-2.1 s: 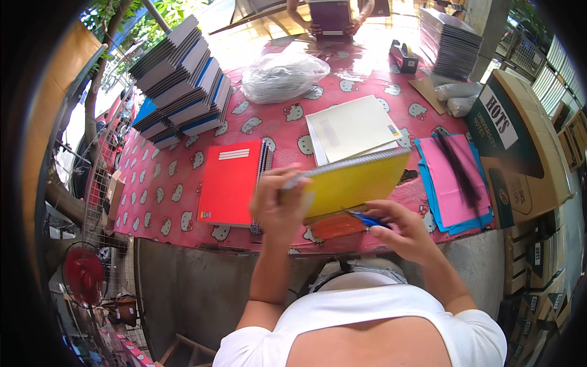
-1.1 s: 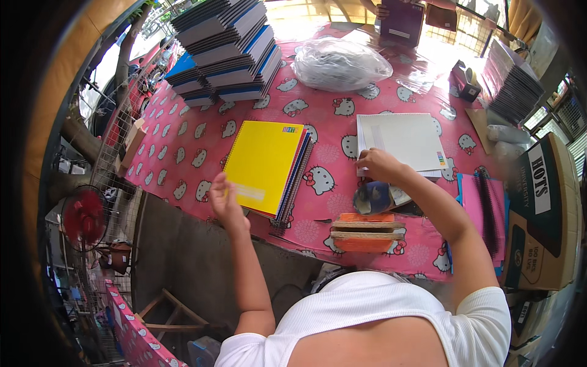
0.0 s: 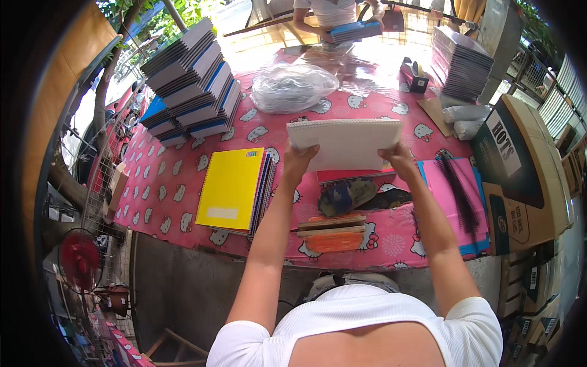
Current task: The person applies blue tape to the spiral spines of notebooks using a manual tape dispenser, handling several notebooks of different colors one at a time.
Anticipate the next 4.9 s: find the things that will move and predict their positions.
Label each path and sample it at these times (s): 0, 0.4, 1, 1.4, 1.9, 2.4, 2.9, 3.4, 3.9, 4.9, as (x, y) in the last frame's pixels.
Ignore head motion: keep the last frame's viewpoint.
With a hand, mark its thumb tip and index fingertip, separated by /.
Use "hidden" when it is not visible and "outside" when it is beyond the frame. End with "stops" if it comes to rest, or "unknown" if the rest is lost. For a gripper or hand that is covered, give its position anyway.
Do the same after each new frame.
white notebook: (344, 143) (346, 147) (342, 221) (338, 220) (336, 219) (333, 222) stops
black spiral coil: hidden hidden hidden hidden (416, 228) (413, 229) (414, 231) (410, 235) (405, 234) (400, 229)
left hand: (317, 145)/(307, 135) (318, 156)/(311, 147) (329, 215)/(308, 185) (374, 228)/(378, 215) (380, 229)/(380, 221) (382, 234)/(381, 225) (381, 236)/(381, 228) (381, 237)/(380, 228) (379, 235)/(379, 226) (374, 232)/(375, 224)
right hand: (379, 151)/(384, 132) (380, 164)/(384, 150) (370, 237)/(372, 228) (466, 164)/(467, 161) (413, 233)/(412, 219) (400, 233)/(400, 224) (402, 231)/(399, 225) (398, 237)/(395, 227) (397, 235)/(396, 226) (392, 230)/(396, 222)

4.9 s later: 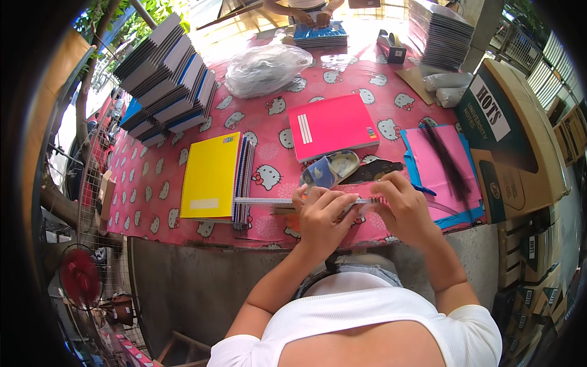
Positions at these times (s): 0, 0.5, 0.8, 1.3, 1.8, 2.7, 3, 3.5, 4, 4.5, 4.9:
white notebook: (303, 201) (305, 204) (302, 202) (303, 199) (317, 204) (318, 204) (315, 200) (316, 197) (316, 192) (353, 188) (354, 192)
blue-handled pliers: (422, 190) (422, 190) (422, 190) (422, 190) (422, 190) (422, 190) (422, 190) (422, 190) (407, 197) (311, 265) (313, 260)
blue slipper: (329, 170) (326, 171) (411, 176) (363, 176) (373, 154) (316, 159) (275, 168) (293, 166) (325, 171) stops
black spiral coil: (381, 201) (387, 207) (385, 202) (377, 199) (366, 198) (353, 193) (328, 187) (324, 187) (320, 175) (364, 174) (362, 178)
left hand: (354, 207)/(353, 198) (356, 211)/(346, 195) (350, 209)/(341, 201) (346, 208)/(332, 189) (318, 204)/(302, 193) (281, 196)/(261, 182) (259, 189)/(243, 177) (253, 195)/(246, 182) (256, 178)/(256, 173) (321, 189)/(314, 188) (319, 197)/(310, 194)
right hand: (372, 202)/(376, 193) (342, 181)/(336, 164) (384, 174)/(377, 156) (381, 190)/(373, 172) (365, 187)/(348, 165) (320, 179)/(303, 158) (301, 177)/(282, 152) (321, 174)/(315, 154) (410, 205)/(421, 186) (351, 231)/(365, 204) (352, 228)/(341, 226)

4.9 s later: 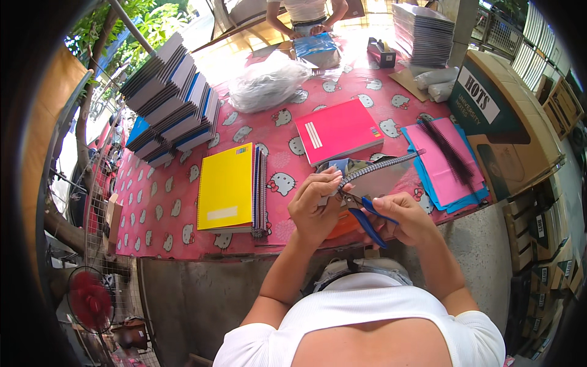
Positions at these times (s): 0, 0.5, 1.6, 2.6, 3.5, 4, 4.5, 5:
white notebook: (374, 177) (192, 194) (228, 183) stops
pink notebook: (338, 130) (338, 130) (338, 130) (338, 129) (325, 153) (336, 187) (338, 182) (336, 179)
blue-handled pliers: (365, 212) (432, 172) hidden hidden (441, 176) stops
black spiral coil: (379, 165) (197, 197) (256, 177) stops
black spiral coil: hidden hidden hidden hidden hidden hidden (433, 136) (410, 176)
left hand: (343, 186)/(336, 182) (125, 138)/(137, 155) (343, 224)/(346, 196) (329, 206)/(341, 184) (309, 154)/(301, 139) (291, 185)/(271, 162) (377, 189)/(379, 168) (378, 180)/(374, 174)
right hand: (377, 210)/(365, 211) (423, 171)/(434, 163) (316, 164)/(309, 163) (316, 163)/(310, 161) (366, 165)/(369, 130) (376, 203)/(373, 193) (428, 136)/(432, 130) (407, 180)/(404, 168)

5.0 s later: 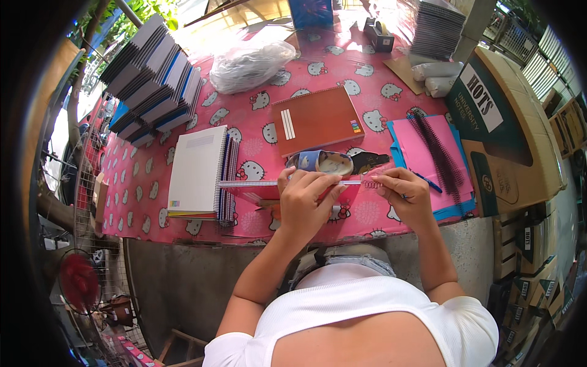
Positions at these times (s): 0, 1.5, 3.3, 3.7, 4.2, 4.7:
pink notebook: (289, 187) (285, 195) (309, 195) (308, 195) (297, 194) (297, 191)
blue slipper: (319, 163) (319, 163) (352, 141) (316, 147) (266, 165) (279, 163)
black spiral coil: (381, 185) (368, 191) (357, 184) (341, 183) (313, 181) (302, 180)
left hand: (341, 188)/(337, 181) (334, 196)/(335, 186) (292, 195)/(275, 184) (278, 191)/(259, 178) (261, 188)/(243, 176) (239, 189)/(229, 175)
right hand: (376, 189)/(374, 176) (354, 194)/(360, 184) (343, 172)/(327, 147) (317, 173)/(297, 154) (301, 166)/(282, 150) (310, 165)/(302, 150)

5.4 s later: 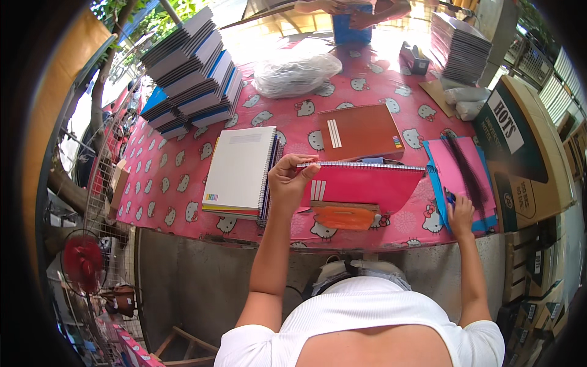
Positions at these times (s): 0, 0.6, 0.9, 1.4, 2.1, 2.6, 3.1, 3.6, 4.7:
pink notebook: (361, 185) (396, 180) (380, 178) (239, 170) (240, 181) (234, 176) stops
brown notebook: (360, 132) (360, 132) (360, 132) (360, 132) (360, 132) (360, 132) (356, 131) (341, 145) (343, 195)
blue-handled pliers: (450, 198) (392, 209) (385, 207) (455, 194) stops
black spiral coil: (367, 166) (403, 169) (388, 162) (269, 170) (271, 185) (261, 176) stops
left hand: (317, 166)/(310, 162) (372, 185)/(369, 181) (343, 172)/(337, 168) (199, 192)/(199, 198) (186, 215)/(192, 209) (342, 209)/(340, 187) (352, 219)/(358, 202) (310, 147)/(310, 145) (355, 200)/(322, 180)
right hand: (453, 205)/(459, 193) (389, 222)/(402, 198) (395, 207)/(387, 194) (392, 132)/(392, 129) (262, 136)/(265, 131) (335, 162)/(332, 160) (335, 158)/(325, 157) (344, 200)/(324, 184) (390, 208)/(395, 189)

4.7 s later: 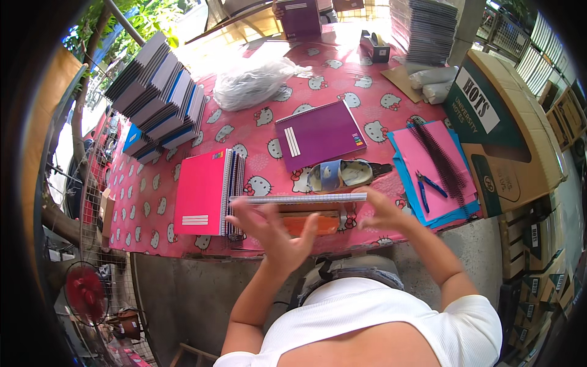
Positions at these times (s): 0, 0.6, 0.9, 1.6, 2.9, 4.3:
black spiral coil: hidden (439, 150) (393, 191) (384, 194) (381, 203) (387, 205)
left hand: (306, 209)/(258, 197) (350, 198)/(349, 188) (354, 199)/(348, 189) (355, 206)/(350, 197) (357, 205)/(349, 198) (346, 210)/(333, 198)
right hand: (357, 209)/(360, 188) (419, 144)/(413, 131) (380, 193)/(379, 181) (377, 197)/(370, 192) (374, 207)/(373, 198) (353, 183)/(355, 169)

